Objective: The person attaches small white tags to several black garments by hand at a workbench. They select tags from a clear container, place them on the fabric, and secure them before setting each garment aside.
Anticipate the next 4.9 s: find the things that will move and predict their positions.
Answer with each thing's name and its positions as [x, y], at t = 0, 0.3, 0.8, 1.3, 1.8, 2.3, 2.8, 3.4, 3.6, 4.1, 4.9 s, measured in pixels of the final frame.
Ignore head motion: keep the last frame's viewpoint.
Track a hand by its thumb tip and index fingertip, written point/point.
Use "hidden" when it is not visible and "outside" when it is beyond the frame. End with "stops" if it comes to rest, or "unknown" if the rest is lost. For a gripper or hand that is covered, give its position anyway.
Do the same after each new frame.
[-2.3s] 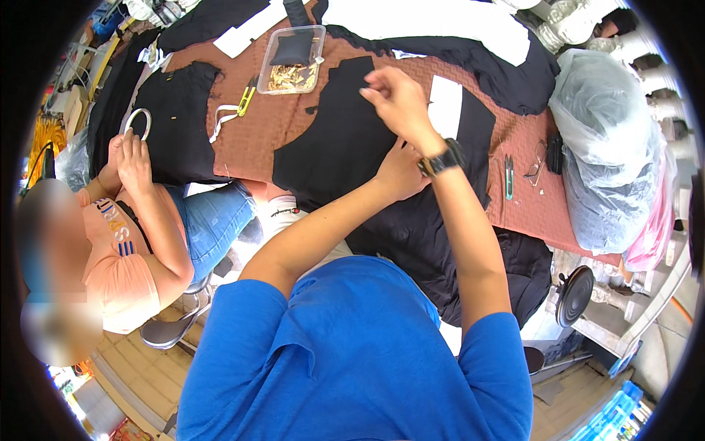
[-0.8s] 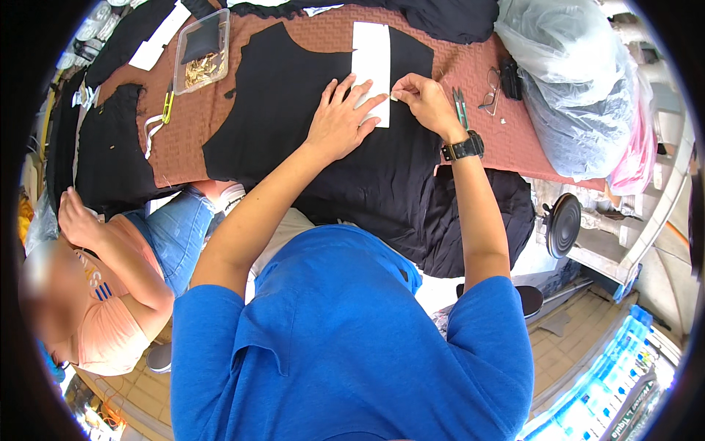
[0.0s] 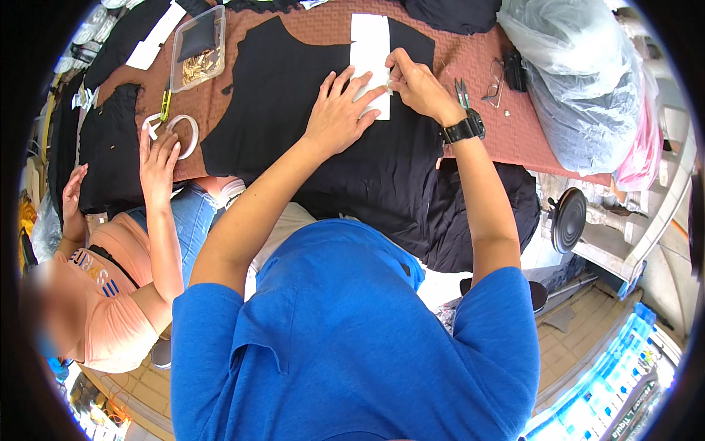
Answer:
white paper template: [370, 65] [370, 65] [370, 65] [370, 65] [371, 64] [443, 3] [480, 26] stops
left hand: [377, 112]/[384, 88] [377, 112]/[385, 88] [378, 112]/[384, 88] [375, 110]/[381, 84] [362, 76]/[339, 66] [421, 7]/[409, 4] [412, 29]/[411, 21] [363, 105]/[380, 93] [365, 100]/[382, 92] [382, 107]/[390, 97] [380, 106]/[386, 96]
right hand: [392, 81]/[392, 65] [392, 80]/[391, 64] [400, 78]/[400, 60] [405, 101]/[401, 79] [397, 108]/[393, 83] [390, 111]/[389, 91] [380, 122]/[384, 113] [378, 125]/[384, 116] [366, 141]/[379, 124] [395, 83]/[400, 79] [388, 84]/[397, 77]

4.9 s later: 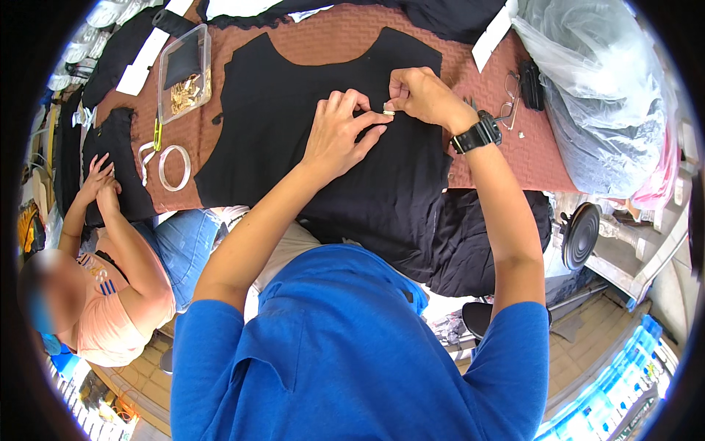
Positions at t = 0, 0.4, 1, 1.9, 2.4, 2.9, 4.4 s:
left hand: [380, 130]/[386, 119] [381, 134]/[389, 119] [380, 136]/[388, 119] [390, 143]/[392, 118] stops
right hand: [389, 104]/[400, 95] [390, 108]/[400, 100] [387, 105]/[400, 95] [415, 164]/[420, 163] [457, 90]/[457, 85] [456, 85]/[458, 81] [459, 83]/[461, 70]

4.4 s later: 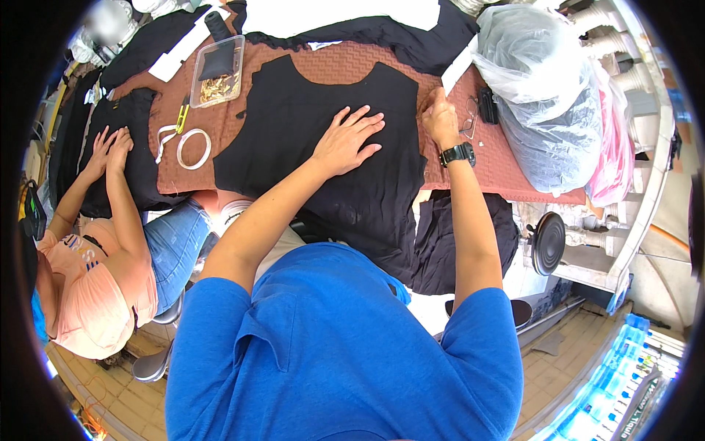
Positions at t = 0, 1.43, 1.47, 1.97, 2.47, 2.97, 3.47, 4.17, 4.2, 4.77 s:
black fabric garment panel: [331, 162] [331, 162] [331, 162] [331, 162] [330, 159] [337, 117] [346, 106] [334, 148] [334, 148] [331, 139]
small gold tag with white tape: [379, 122] [379, 122] [379, 122] [379, 122] [379, 122] [379, 56] [360, 53] [340, 123] [342, 121] [346, 112]
sewing needle with black thread: hidden [271, 190] [269, 188] [276, 171] hidden hidden hidden hidden hidden hidden
left hand: [377, 147]/[381, 124] [265, 184]/[262, 195] [262, 183]/[260, 194] [271, 167]/[270, 179] [342, 87]/[334, 75] [351, 23]/[343, 22] [324, 52]/[328, 34] [324, 116]/[335, 95] [327, 117]/[335, 93] [344, 122]/[339, 75]
right hand: [431, 107]/[433, 97] [553, 204]/[550, 205] [554, 205]/[552, 206] [572, 219]/[570, 218] [410, 134]/[416, 137] [421, 63]/[426, 70] [413, 60]/[419, 66] [396, 142]/[399, 137] [405, 135]/[407, 130] [348, 126]/[333, 125]

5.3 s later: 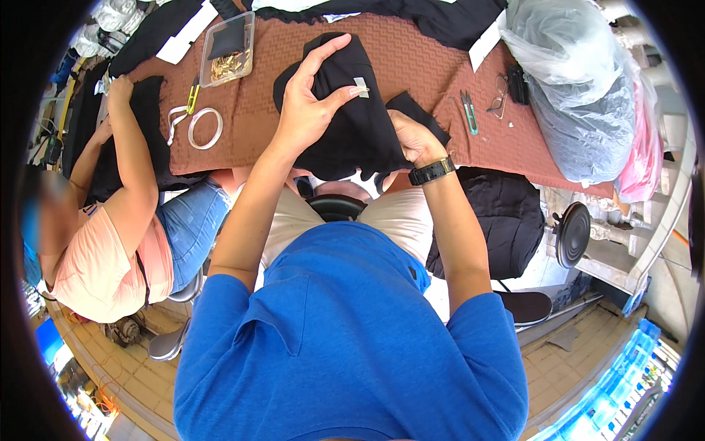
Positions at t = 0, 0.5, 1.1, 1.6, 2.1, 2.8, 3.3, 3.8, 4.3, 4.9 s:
small gold tag with white tape: [361, 88] [354, 90] [351, 97] [352, 100] [350, 101] [347, 101] [344, 102] [337, 100] [327, 95] [322, 91]
sewing needle with black thread: hidden hidden hidden hidden hidden [387, 99] [399, 88] hidden hidden hidden
left hand: [359, 90]/[348, 41] [353, 94]/[339, 45] [349, 98]/[337, 51] [353, 104]/[340, 56] unknown
right hand: [370, 123]/[352, 118] [376, 114]/[360, 94] [374, 116]/[360, 96] [376, 122]/[358, 99] [375, 118]/[359, 99] [390, 95]/[396, 77] [431, 75]/[433, 75] [640, 232]/[637, 223] [660, 320]/[657, 335] [659, 342]/[653, 357]

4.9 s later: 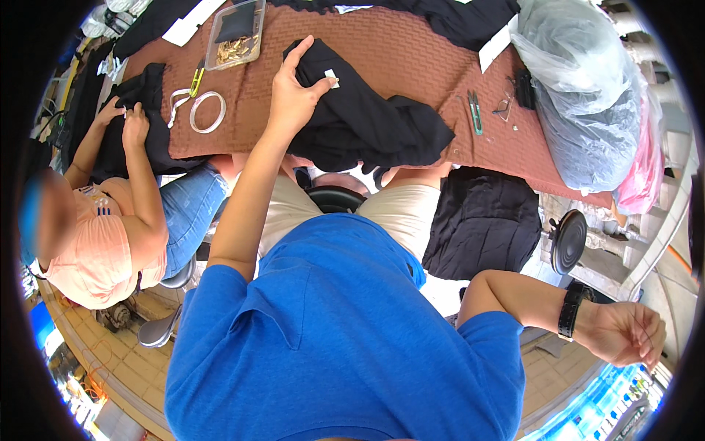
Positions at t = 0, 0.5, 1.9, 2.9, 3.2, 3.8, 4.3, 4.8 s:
small gold tag with white tape: [332, 79] [360, 86] [359, 92] [369, 92] [355, 87] [356, 84] [362, 86] [362, 86]
left hand: [333, 80]/[315, 39] [359, 90]/[345, 38] [358, 96]/[347, 44] [371, 95]/[351, 43] [353, 89]/[339, 41] [357, 88]/[339, 39] [361, 88]/[345, 37] unknown
right hand: [652, 354]/[645, 368] [383, 101]/[381, 89] [382, 100]/[380, 90] [379, 95]/[377, 86] [644, 154]/[634, 145] [677, 272]/[679, 282] [391, 96]/[385, 87] [389, 94]/[382, 83]

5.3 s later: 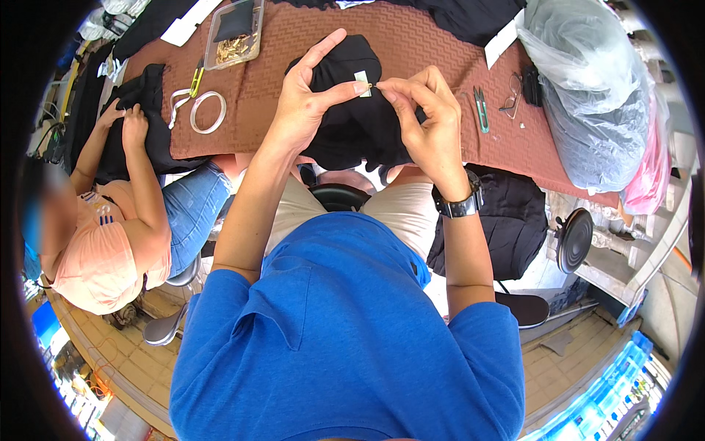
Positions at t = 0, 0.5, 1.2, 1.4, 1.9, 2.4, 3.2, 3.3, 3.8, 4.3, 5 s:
small gold tag with white tape: [364, 85] [364, 85] [368, 90] [372, 93] [370, 90] [337, 87] [365, 85] [366, 85] [367, 87] [369, 90] [369, 96]
sewing needle with black thread: [374, 85] [375, 87] [377, 93] [380, 95] [396, 84] [389, 85] [379, 86] [379, 87] [380, 89] [380, 93] [377, 99]
right hand: [390, 94]/[385, 84] [389, 95]/[385, 84] [388, 98]/[386, 92] [387, 98]/[387, 87] [413, 73]/[410, 69] unknown

